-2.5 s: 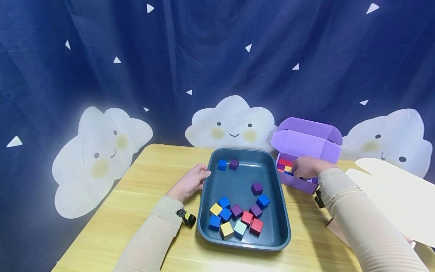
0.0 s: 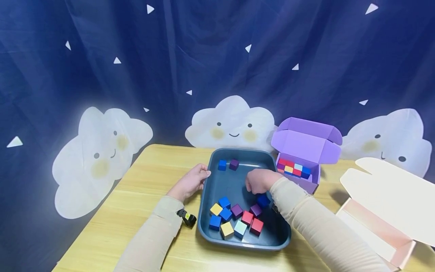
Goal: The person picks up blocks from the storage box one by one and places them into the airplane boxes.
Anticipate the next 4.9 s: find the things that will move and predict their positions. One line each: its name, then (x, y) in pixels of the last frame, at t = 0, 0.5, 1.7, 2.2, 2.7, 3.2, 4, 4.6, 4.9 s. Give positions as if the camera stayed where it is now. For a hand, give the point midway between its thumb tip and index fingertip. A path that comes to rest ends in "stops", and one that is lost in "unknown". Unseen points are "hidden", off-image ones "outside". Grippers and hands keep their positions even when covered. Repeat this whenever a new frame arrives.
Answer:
blue block: (224, 202) (224, 202) (224, 202) (224, 202) (224, 202) (224, 202) (223, 205) (265, 173) (301, 170)
right hand: (251, 191) (275, 167) (303, 174) (301, 173) (295, 167) (253, 174) (223, 209) (262, 173) (300, 172)

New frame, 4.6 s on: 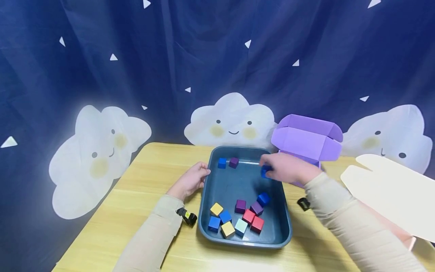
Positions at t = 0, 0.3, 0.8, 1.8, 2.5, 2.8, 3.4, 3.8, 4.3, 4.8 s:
pink cardboard box: (386, 209) (386, 209) (386, 209) (386, 209) (391, 211) (379, 204) (333, 188) (309, 180) stops
blue block: (266, 172) (301, 168) hidden hidden hidden hidden hidden hidden hidden hidden
right hand: (262, 171) (300, 170) unknown

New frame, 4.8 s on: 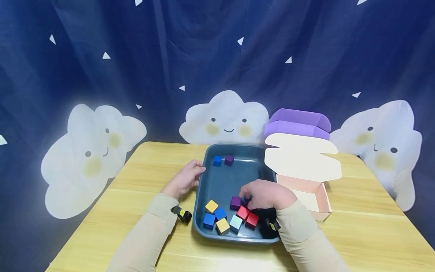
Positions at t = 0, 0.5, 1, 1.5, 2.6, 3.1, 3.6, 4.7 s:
purple block: (250, 204) (249, 203) (251, 199) (290, 177) (282, 184) stops
right hand: (245, 204) (248, 210) (251, 198) (288, 176) (283, 184) (284, 185) (284, 191) (232, 205)

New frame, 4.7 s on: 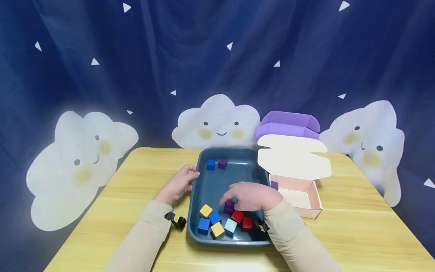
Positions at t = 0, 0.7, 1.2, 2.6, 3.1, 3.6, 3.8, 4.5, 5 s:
purple block: (229, 206) (236, 193) (281, 178) (276, 186) (278, 187) (280, 187) (280, 187) hidden hidden
right hand: (227, 208) (235, 193) (282, 177) (280, 189) (280, 190) (284, 192) (283, 192) (250, 184) (238, 193)

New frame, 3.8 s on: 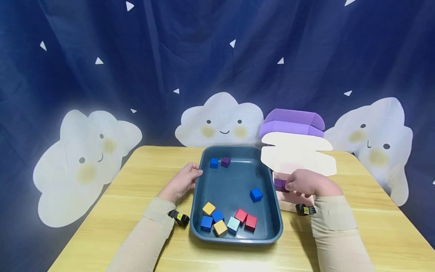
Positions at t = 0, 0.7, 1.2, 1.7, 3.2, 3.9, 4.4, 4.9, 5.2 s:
blue block: (256, 195) (256, 195) (256, 195) (254, 201) (295, 181) (296, 183) (293, 187) stops
right hand: (287, 191) (253, 183) (241, 192) (245, 200) (294, 186) (296, 189) (299, 191) (284, 183) (251, 182)

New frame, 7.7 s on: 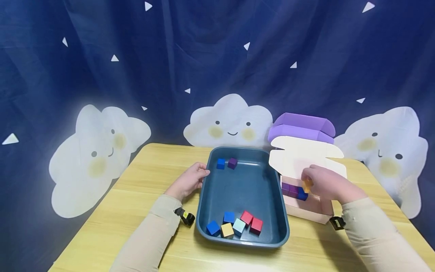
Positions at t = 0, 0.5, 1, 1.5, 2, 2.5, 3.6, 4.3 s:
yellow block: (307, 185) (312, 194) stops
right hand: (308, 187) (312, 194) (309, 198) (311, 195) (285, 182) (237, 171) (216, 172) (226, 182)

